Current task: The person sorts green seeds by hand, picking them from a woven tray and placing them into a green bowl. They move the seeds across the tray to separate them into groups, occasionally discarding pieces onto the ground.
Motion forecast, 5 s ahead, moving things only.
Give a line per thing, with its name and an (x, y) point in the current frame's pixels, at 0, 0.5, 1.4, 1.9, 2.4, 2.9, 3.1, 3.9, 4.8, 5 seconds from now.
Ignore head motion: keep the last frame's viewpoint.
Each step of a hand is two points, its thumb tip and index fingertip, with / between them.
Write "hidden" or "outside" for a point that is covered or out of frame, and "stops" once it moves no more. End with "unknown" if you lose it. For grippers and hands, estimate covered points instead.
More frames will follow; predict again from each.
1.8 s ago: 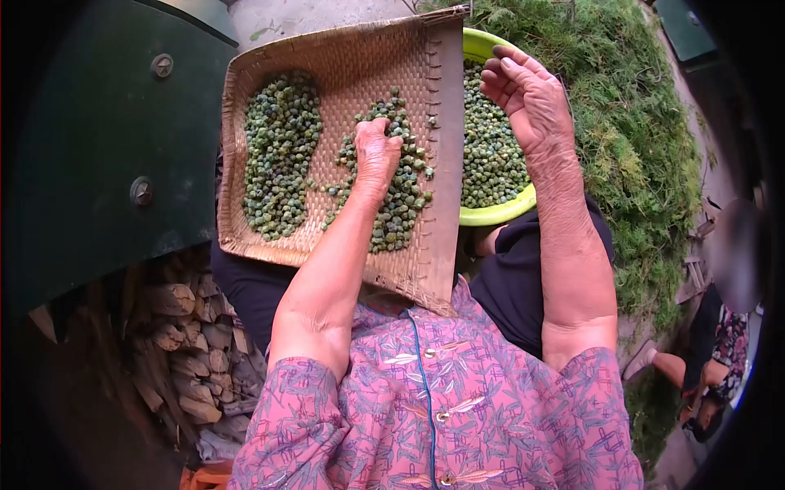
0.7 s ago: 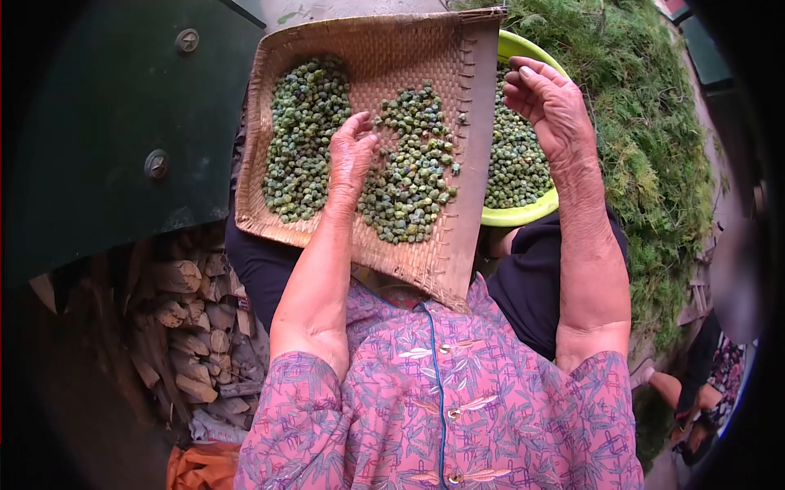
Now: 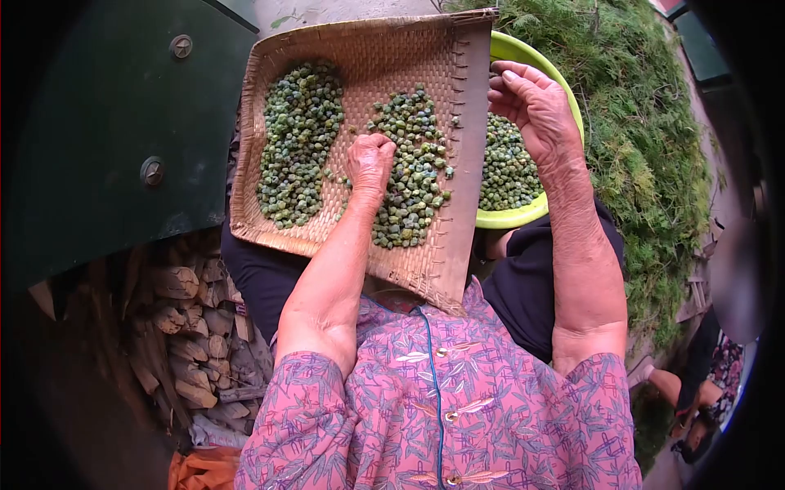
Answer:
left hand: (391, 146)/(386, 144) (402, 146)/(407, 149) (361, 284)/(364, 274) (344, 219)/(337, 197) (341, 209)/(341, 194) (330, 188)/(329, 179) (345, 165)/(343, 146) (395, 137)/(383, 115) (433, 137)/(430, 128) (442, 140)/(438, 132)
right hand: (508, 72)/(497, 67) (417, 156)/(416, 142) (426, 142)/(419, 133) (429, 142)/(423, 134) unknown

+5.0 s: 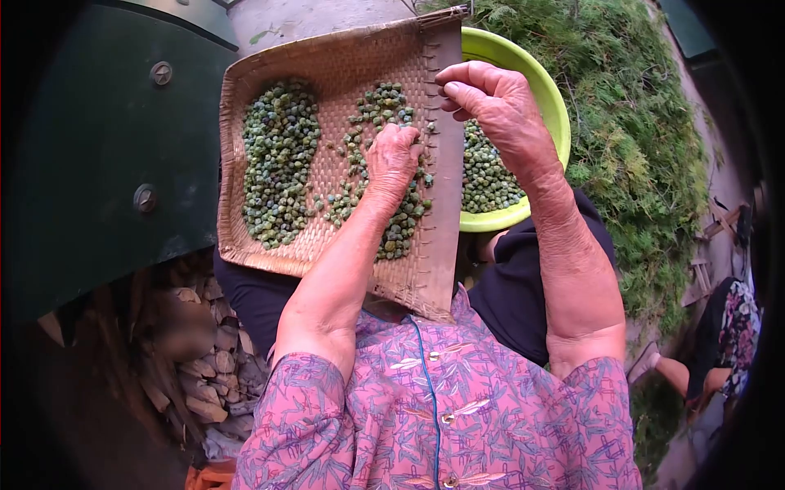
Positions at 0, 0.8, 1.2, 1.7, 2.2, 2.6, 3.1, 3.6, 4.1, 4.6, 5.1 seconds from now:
green seed: hidden hidden hidden hidden hidden hidden hidden hidden hidden (395, 157) (363, 204)
left hand: (418, 148)/(413, 140) (395, 136)/(396, 137) (399, 142)/(401, 140) (407, 203)/(402, 197) (357, 276)/(358, 272) (344, 305)/(340, 300) (429, 180)/(433, 154) (407, 179)/(403, 167) (413, 147)/(407, 140) (381, 150)/(383, 150) (357, 215)/(354, 196)
right hand: (449, 88)/(437, 82) (436, 103)/(426, 99) (417, 133)/(407, 121) (413, 127)/(404, 113) (426, 95)/(418, 79) (430, 102)/(420, 90) (437, 98)/(427, 86) (434, 98)/(424, 88) (442, 95)/(432, 85) (413, 158)/(410, 145) (370, 208)/(363, 189)

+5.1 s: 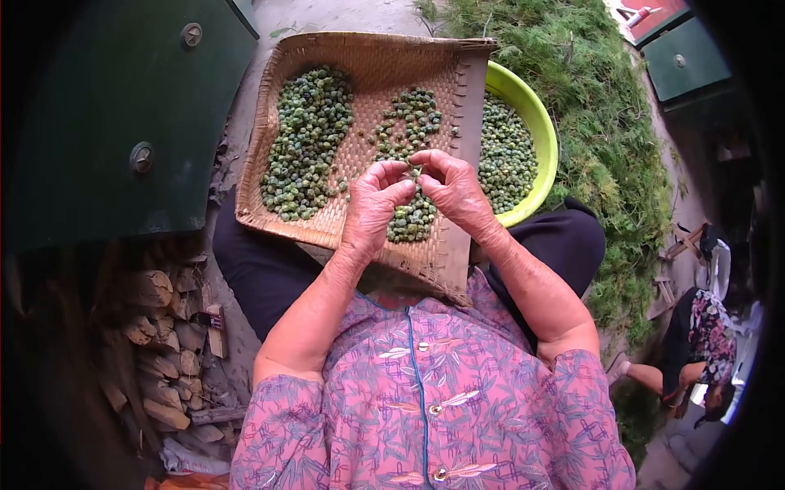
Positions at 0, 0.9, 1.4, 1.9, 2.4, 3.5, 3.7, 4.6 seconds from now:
left hand: (411, 182)/(406, 167) (361, 211)/(364, 197) (355, 200)/(355, 190) (377, 201)/(383, 190) (375, 209)/(375, 196) (366, 209)/(371, 205) stops
right hand: (421, 178)/(415, 162) (396, 250)/(387, 244) (405, 190)/(402, 184) (385, 207)/(388, 202) (383, 203)/(381, 200) (386, 204)/(382, 202) (385, 206)/(381, 203) (389, 211)/(385, 202)

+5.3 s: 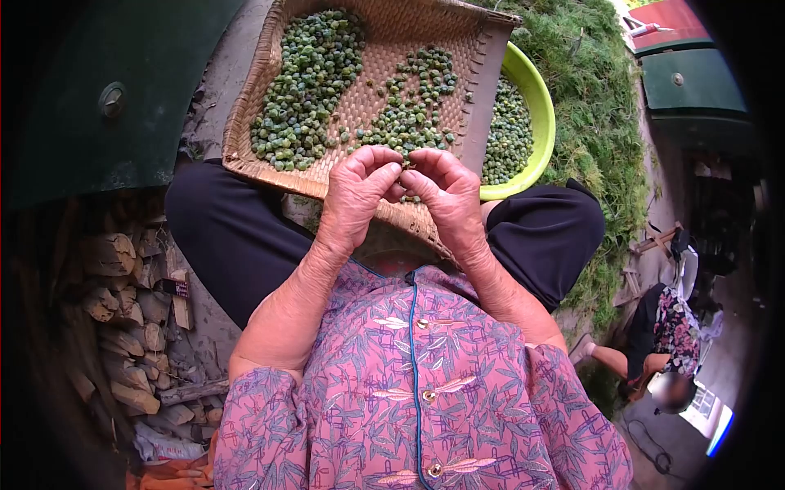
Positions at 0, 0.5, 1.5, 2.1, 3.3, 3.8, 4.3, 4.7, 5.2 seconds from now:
left hand: (397, 165)/(401, 161) (394, 165)/(396, 161) (404, 169)/(408, 169) (362, 150)/(365, 140) (345, 154)/(347, 156) (359, 153)/(351, 136) (368, 165)/(361, 154) (359, 160)/(366, 152) (359, 161)/(362, 150)
right hand: (408, 172)/(410, 158) (418, 166)/(408, 159) (416, 169)/(411, 165) (430, 167)/(426, 158) (393, 95)/(390, 86) (391, 120)/(392, 113) (387, 173)/(386, 165) (387, 238)/(379, 232) (410, 77)/(416, 55)

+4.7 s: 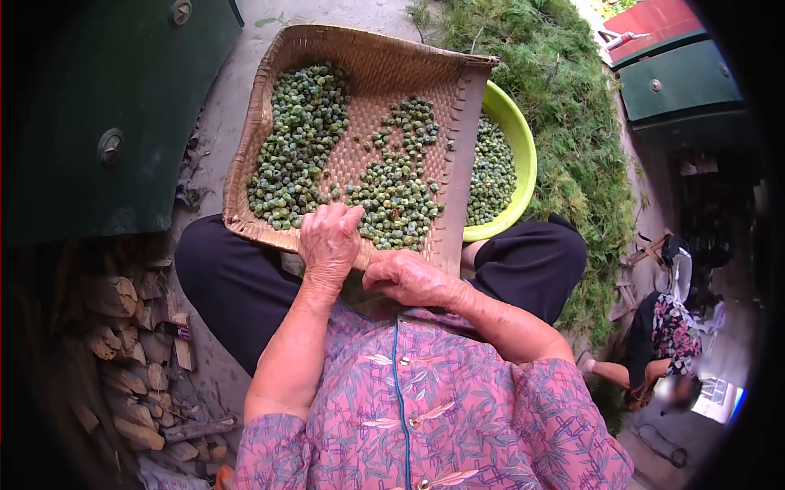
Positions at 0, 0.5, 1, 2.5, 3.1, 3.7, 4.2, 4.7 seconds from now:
right hand: (380, 291)/(372, 286) (394, 131)/(399, 108) (382, 192)/(380, 171) (479, 153)/(479, 145) (466, 150)/(464, 146) (442, 164)/(444, 157) (435, 164)/(430, 155) (450, 163)/(448, 149)

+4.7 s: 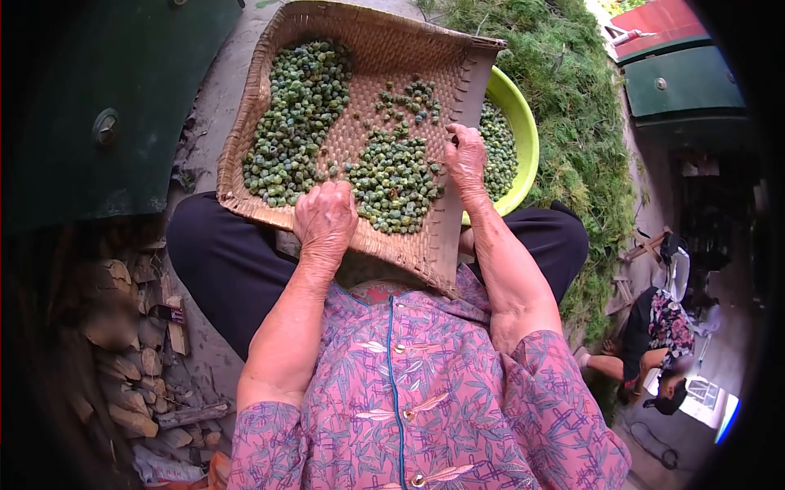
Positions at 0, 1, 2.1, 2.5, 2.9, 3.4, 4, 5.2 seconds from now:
right hand: (452, 144)/(450, 130) (420, 138)/(416, 130) (436, 163)/(440, 157) (436, 162)/(434, 156) (480, 174)/(477, 161) (439, 192)/(443, 184) (474, 175)/(481, 162) (479, 155)/(485, 142)

